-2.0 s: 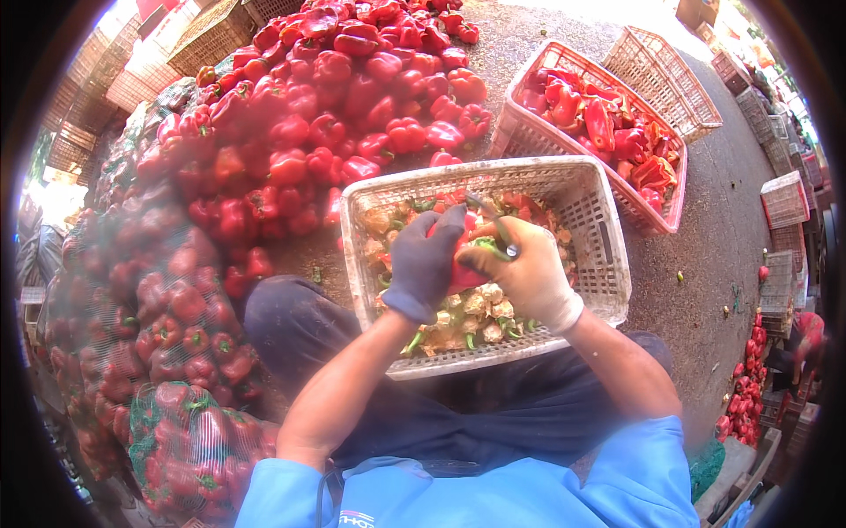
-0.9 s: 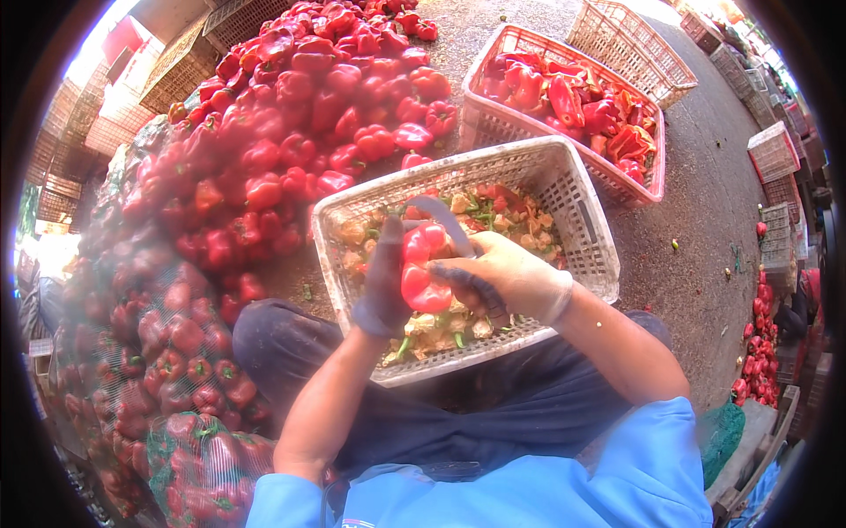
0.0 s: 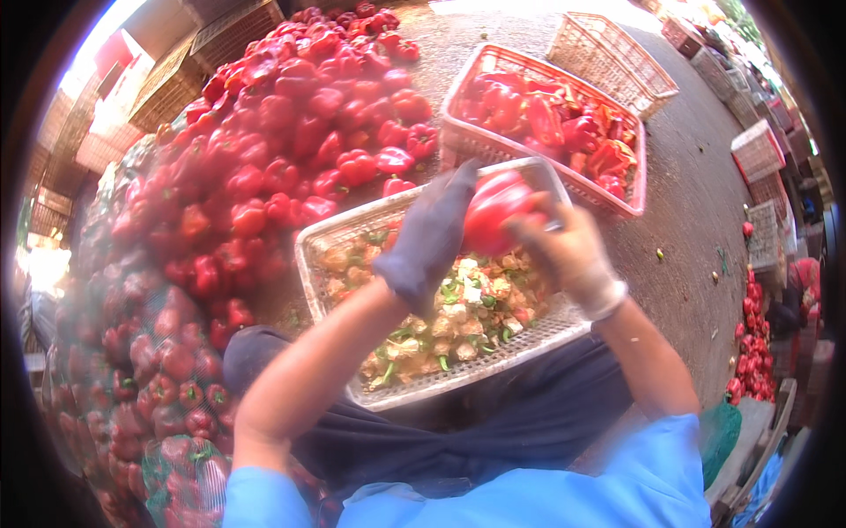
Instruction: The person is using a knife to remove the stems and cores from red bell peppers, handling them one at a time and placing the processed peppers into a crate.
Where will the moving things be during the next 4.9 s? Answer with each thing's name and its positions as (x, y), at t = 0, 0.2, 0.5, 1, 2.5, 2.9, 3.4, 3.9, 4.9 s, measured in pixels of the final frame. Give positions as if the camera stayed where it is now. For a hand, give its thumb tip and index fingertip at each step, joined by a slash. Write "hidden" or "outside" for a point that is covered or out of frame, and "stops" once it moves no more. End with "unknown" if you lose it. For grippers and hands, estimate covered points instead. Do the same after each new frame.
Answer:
curved knife: (545, 205) (658, 130) (633, 171) (590, 218) (413, 245) (419, 283) (457, 218) (509, 200) (534, 227)
red bell pepper: (497, 214) (618, 126) hidden hidden hidden hidden hidden hidden hidden
red bell pepper: (315, 211) (315, 211) (315, 211) (327, 219) (370, 251) (363, 231) (402, 271) (415, 259) (406, 257)
left hand: (461, 169)/(474, 179) (349, 116)/(355, 116) (276, 223)/(269, 208) (327, 214)/(333, 205) (370, 261)/(347, 220) (349, 232)/(323, 199) (390, 278)/(372, 230) (394, 287)/(371, 235) (381, 278)/(361, 229)
right hand: (513, 214)/(515, 206) (631, 144)/(625, 146) (618, 184)/(610, 187) (569, 245)/(568, 243) (413, 279)/(415, 217) (428, 303)/(429, 265) (426, 260)/(425, 237) (466, 231)/(473, 217) (482, 263)/(489, 228)

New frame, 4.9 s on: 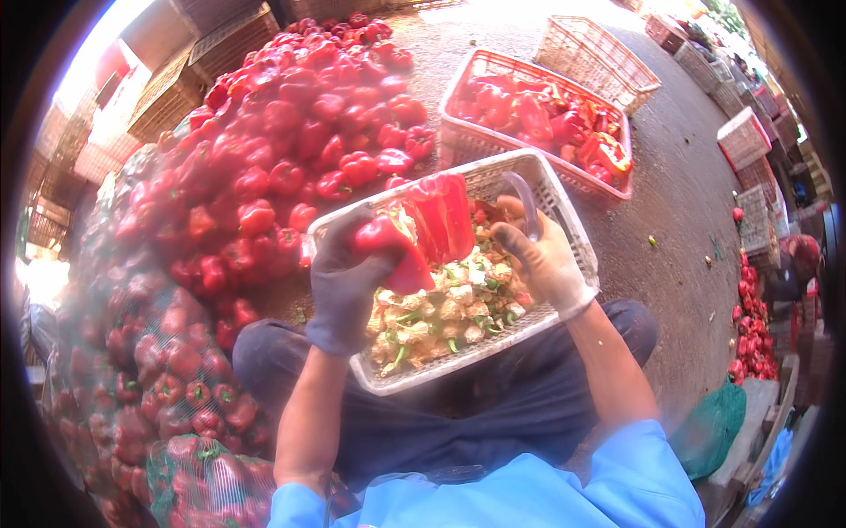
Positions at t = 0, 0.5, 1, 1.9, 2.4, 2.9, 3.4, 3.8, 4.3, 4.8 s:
curved knife: (526, 203) (532, 182) (577, 153) (457, 234) (475, 222) (486, 209) (462, 231) (598, 92) (591, 191) (580, 187)
red bell pepper: (414, 236) (468, 322) (421, 263) (438, 275) (437, 264) (404, 262) (451, 281) (571, 146) hidden hidden
left hand: (392, 255)/(373, 211) (481, 342)/(493, 325) (439, 274)/(407, 219) (458, 295)/(440, 237) (435, 265)/(437, 242) (424, 275)/(413, 249) (455, 288)/(447, 268) (301, 188)/(294, 171) (331, 197)/(345, 180) (332, 201)/(330, 188)
right hand: (483, 235)/(486, 209) (511, 206)/(504, 215) (556, 154)/(546, 173) (440, 282)/(440, 266) (449, 265)/(445, 261) (464, 241)/(467, 207) (465, 280)/(470, 263) (573, 98)/(571, 104) (569, 213)/(568, 217) (555, 206)/(555, 216)

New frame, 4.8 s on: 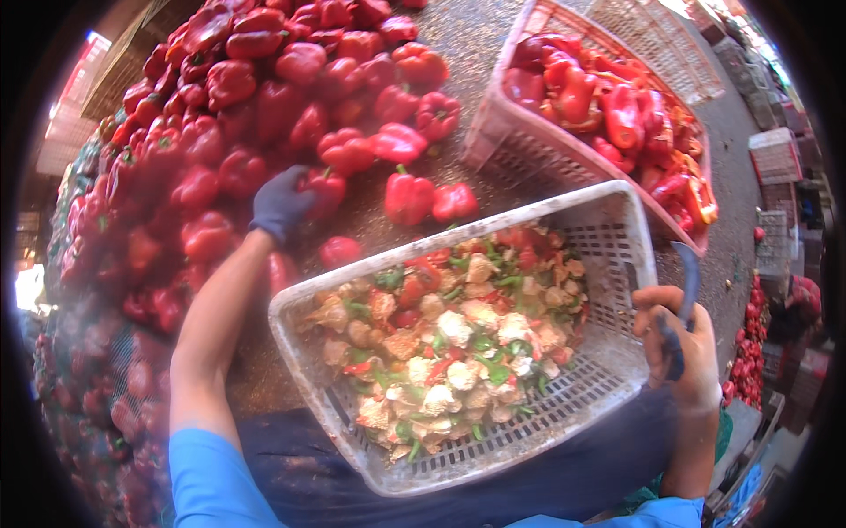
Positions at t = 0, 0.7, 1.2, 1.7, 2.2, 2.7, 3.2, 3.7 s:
curved knife: (689, 281) (633, 304) (598, 318) (570, 335) (501, 360) (521, 358) (554, 355) (620, 313)
red bell pepper: (321, 193) (349, 193) (292, 173) (374, 380) (472, 459) (362, 398) (470, 430) (467, 439)
left hand: (313, 194)/(310, 174) (353, 211)/(337, 163) (293, 161)/(288, 143) (397, 408)/(324, 281) (508, 456)/(452, 437) (352, 411)/(326, 334) (472, 470)/(443, 377) (466, 474)/(427, 383)
right hand: (653, 304)/(640, 299) (614, 332)/(597, 325) (590, 358)/(578, 333) (552, 383)/(549, 332) (496, 416)/(504, 342) (497, 410)/(498, 361) (506, 432)/(494, 345) (571, 358)/(568, 303)

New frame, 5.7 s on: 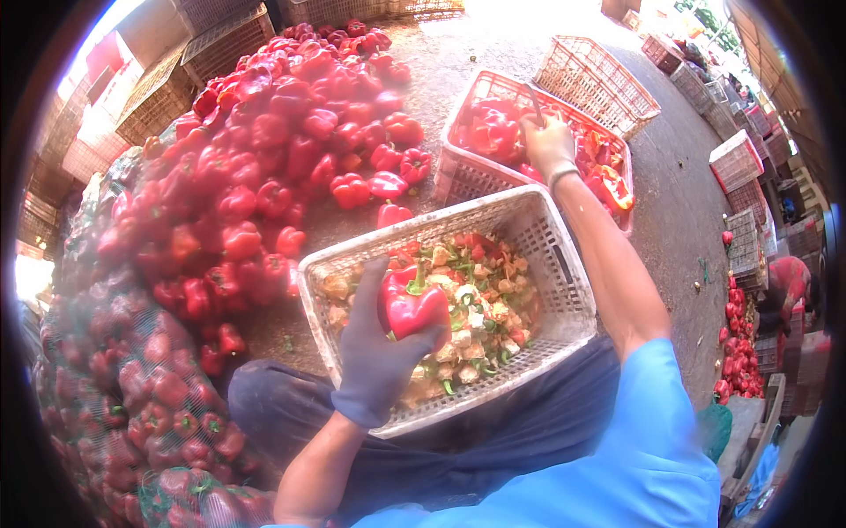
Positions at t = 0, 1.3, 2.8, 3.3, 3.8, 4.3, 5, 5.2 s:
curved knife: (537, 108) (451, 264) (450, 258) (457, 245) (494, 227) (432, 280) (460, 271) (464, 244)
red bell pepper: (414, 304) (432, 316) (422, 316) (416, 312) (392, 308) (434, 326) (392, 297) (421, 315)
left hand: (427, 327)/(376, 264) (452, 337)/(426, 291) (436, 344)/(415, 296) (427, 334)/(412, 294) (414, 335)/(408, 287) (447, 357)/(415, 282) (419, 320)/(389, 276) (433, 339)/(410, 285)
right hand: (507, 118)/(512, 119) (432, 326)/(425, 299) (444, 307)/(438, 271) (445, 303)/(446, 273) (478, 254)/(480, 249) (433, 335)/(428, 324) (454, 303)/(457, 281) (446, 306)/(449, 269)

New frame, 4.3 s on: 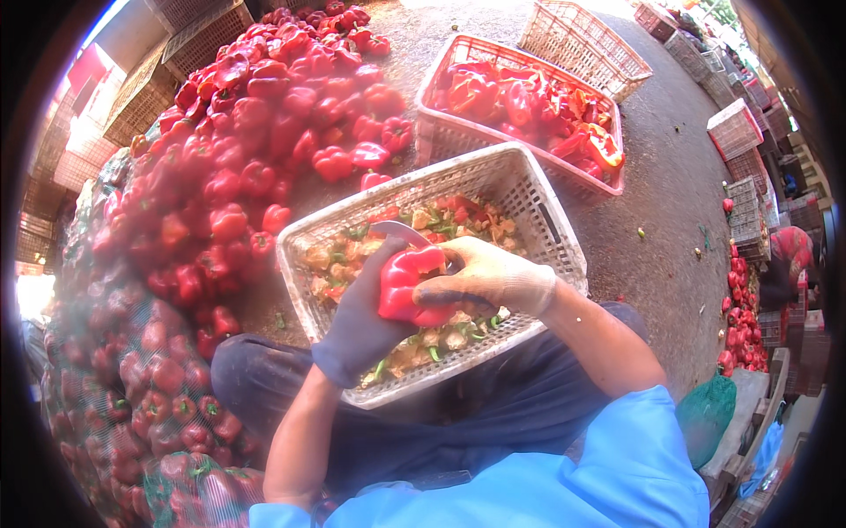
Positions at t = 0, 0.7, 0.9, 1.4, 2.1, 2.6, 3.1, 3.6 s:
curved knife: (411, 236) (444, 228) (448, 200) (474, 185) (542, 116) (511, 208) (420, 197) (443, 213)
red bell pepper: (416, 285) (376, 258) (407, 276) (434, 222) (500, 86) stops
red bell pepper: (227, 222) (227, 222) (227, 222) (227, 222) (227, 222) (231, 219) (325, 228) (402, 253)
left hand: (432, 319)/(400, 241) (403, 281)/(374, 237) (420, 301)/(396, 246) (410, 275)/(393, 234) (223, 232)/(193, 233) (244, 219)/(205, 216) (324, 261)/(307, 188) (395, 273)/(362, 216)
right hand: (410, 292)/(410, 284) (437, 261)/(443, 240) (427, 263)/(435, 228) (448, 218)/(441, 184) (525, 137)/(520, 138) (500, 240)/(495, 238) (409, 224)/(411, 227) (431, 252)/(419, 248)

